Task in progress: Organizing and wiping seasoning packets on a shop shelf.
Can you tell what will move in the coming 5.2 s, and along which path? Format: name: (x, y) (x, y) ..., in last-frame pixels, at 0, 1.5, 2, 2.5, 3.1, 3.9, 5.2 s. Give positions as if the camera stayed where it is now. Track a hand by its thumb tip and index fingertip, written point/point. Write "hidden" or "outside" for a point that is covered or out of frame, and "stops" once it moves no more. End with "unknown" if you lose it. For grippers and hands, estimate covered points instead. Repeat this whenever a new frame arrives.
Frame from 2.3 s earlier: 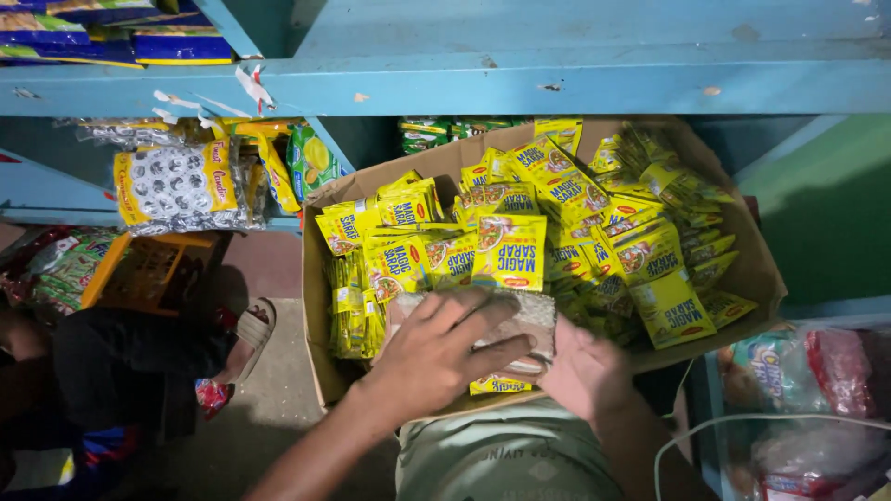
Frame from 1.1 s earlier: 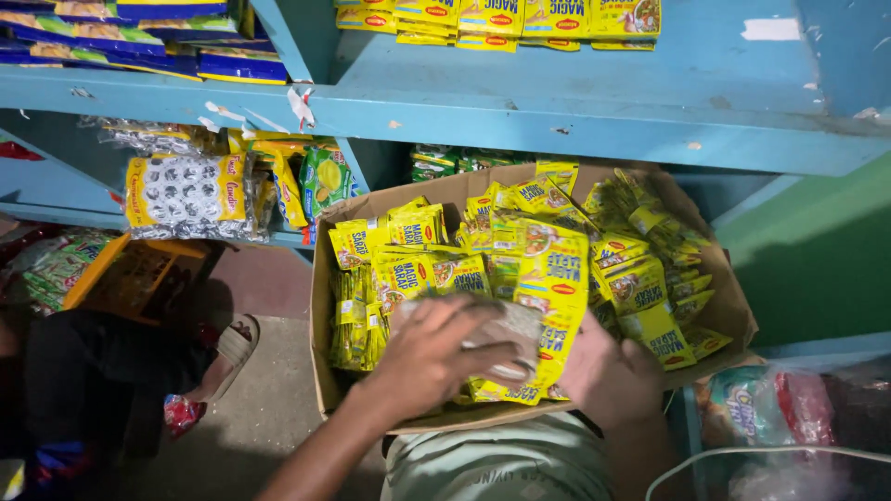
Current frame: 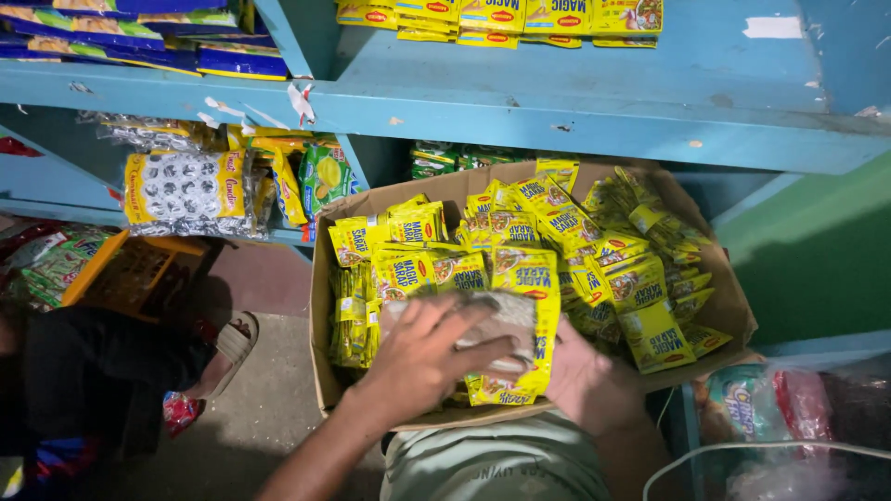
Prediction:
beige wiping cloth: (480, 328) (470, 408) (434, 349) (478, 347) (483, 348) (482, 357) (480, 346)
strip of yellow Magic Sarap sachets: (523, 320) (510, 416) (517, 374) (535, 385) (528, 394) (523, 379) (542, 366)
left hand: (471, 350)/(512, 339) (460, 416)/(513, 354) (421, 376)/(440, 304) (476, 383)/(512, 351) (493, 384)/(524, 352) (491, 398)/(517, 372) (469, 360)/(497, 351)
right hand: (599, 370)/(520, 299) (539, 396)/(509, 377) (603, 393)/(522, 333) (619, 394)/(541, 328) (595, 405)/(526, 332) (602, 406)/(526, 321) (612, 414)/(538, 328)

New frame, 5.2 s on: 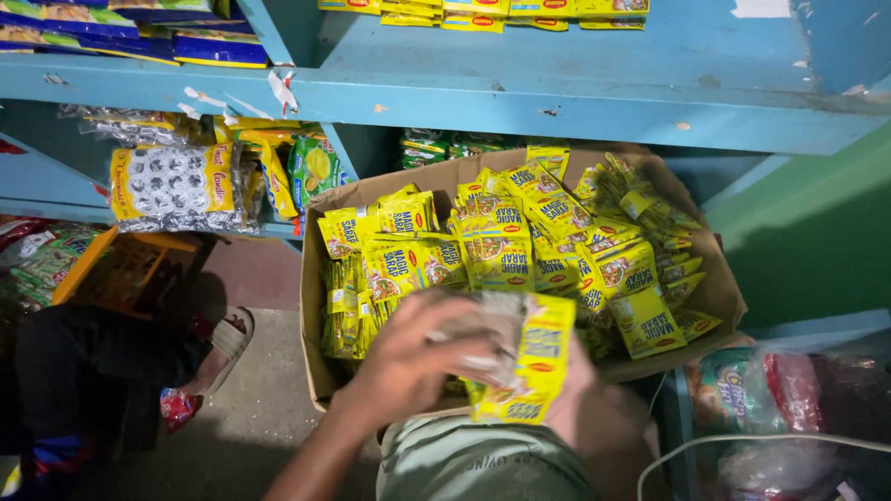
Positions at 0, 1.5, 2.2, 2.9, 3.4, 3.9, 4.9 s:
beige wiping cloth: (471, 340) (485, 341) (486, 357) (471, 355) (472, 349) (468, 345) (471, 362)
strip of yellow Magic Sarap sachets: (535, 359) (506, 390) (526, 337) (539, 346) (523, 347) (535, 344) (545, 323)
left hand: (459, 354)/(489, 345) (497, 383)/(520, 354) (509, 406)/(521, 377) (499, 399)/(507, 371) (495, 393)/(510, 358) (478, 374)/(497, 354) (504, 401)/(515, 372)
right hand: (604, 406)/(530, 319) (595, 391)/(506, 333) (612, 385)/(523, 318) (619, 388)/(526, 312) (588, 400)/(511, 327) (610, 389)/(525, 315) (631, 380)/(555, 300)

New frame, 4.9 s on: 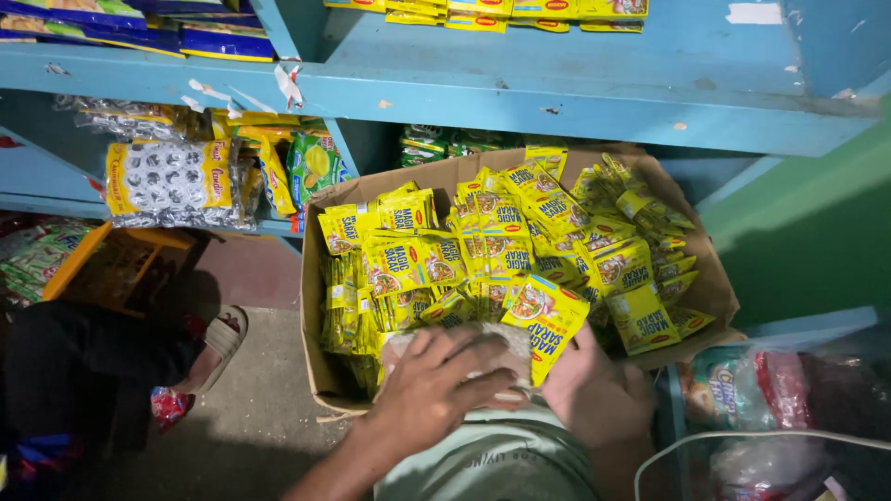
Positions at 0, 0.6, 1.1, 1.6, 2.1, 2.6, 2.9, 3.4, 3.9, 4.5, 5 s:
beige wiping cloth: (471, 362) (441, 382) (473, 408) (460, 395) (495, 358) (490, 372) (479, 360) (481, 355) (480, 351) (503, 410) (515, 433)
strip of yellow Magic Sarap sachets: (543, 323) (569, 335) (535, 318) (560, 331) (513, 345) (531, 312) (540, 323) (531, 315) (528, 321) (580, 322) (563, 325)
left hand: (503, 400)/(513, 371) (423, 406)/(445, 357) (452, 425)/(498, 380) (434, 413)/(455, 390) (504, 381)/(525, 357) (509, 417)/(533, 389) (493, 408)/(509, 376) (500, 401)/(518, 371) (485, 377)/(514, 361) (473, 413)/(497, 388) (475, 435)/(508, 401)
right hand: (628, 378)/(552, 301) (680, 395)/(590, 295) (626, 339)/(571, 324) (657, 362)/(590, 308) (600, 385)/(527, 320) (605, 373)/(527, 310) (618, 386)/(540, 307) (601, 391)/(534, 307) (563, 317)/(527, 306) (690, 355)/(594, 273) (655, 376)/(568, 295)

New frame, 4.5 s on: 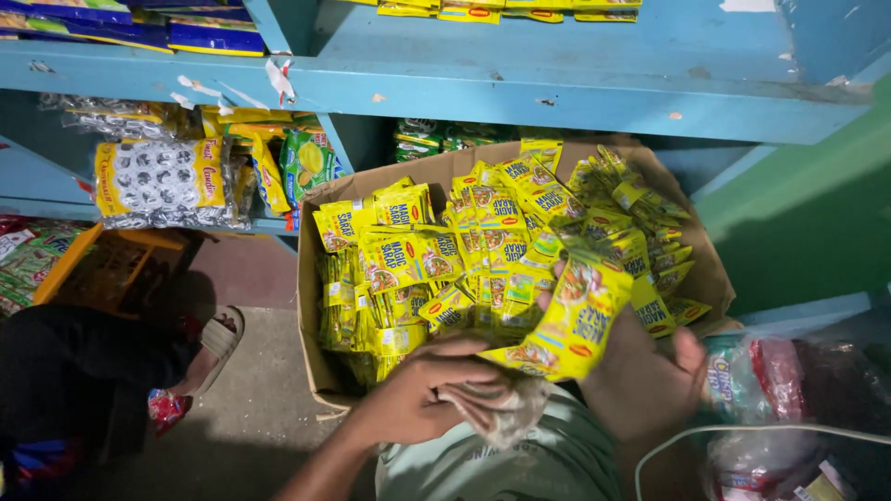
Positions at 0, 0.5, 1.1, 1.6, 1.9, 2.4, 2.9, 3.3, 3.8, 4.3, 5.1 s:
beige wiping cloth: (498, 406) (511, 428) (489, 374) (500, 372) (469, 359) (475, 364) (491, 367) (433, 365) (478, 391) (489, 351) (486, 356)
strip of yellow Magic Sarap sachets: (574, 317) (557, 320) (516, 326) (516, 314) (534, 328) (541, 321) (536, 315) (555, 328) (535, 304) (549, 313) (547, 308)
left hand: (469, 409)/(493, 384) (471, 431)/(503, 397) (494, 409)/(523, 373) (503, 412)/(535, 381) (485, 401)/(507, 369) (494, 410)/(514, 377) (503, 398)/(524, 374) (427, 377)/(434, 322) (461, 400)/(489, 345) (482, 386)/(504, 362) (505, 396)/(516, 372)
right hand: (683, 347)/(588, 268) (649, 369)/(561, 290) (561, 364)/(505, 333) (502, 355)/(496, 326) (611, 378)/(532, 314) (620, 373)/(538, 308) (612, 367)/(533, 310) (643, 353)/(574, 289) (607, 371)/(538, 315) (609, 362)/(556, 335) (603, 366)/(543, 329)

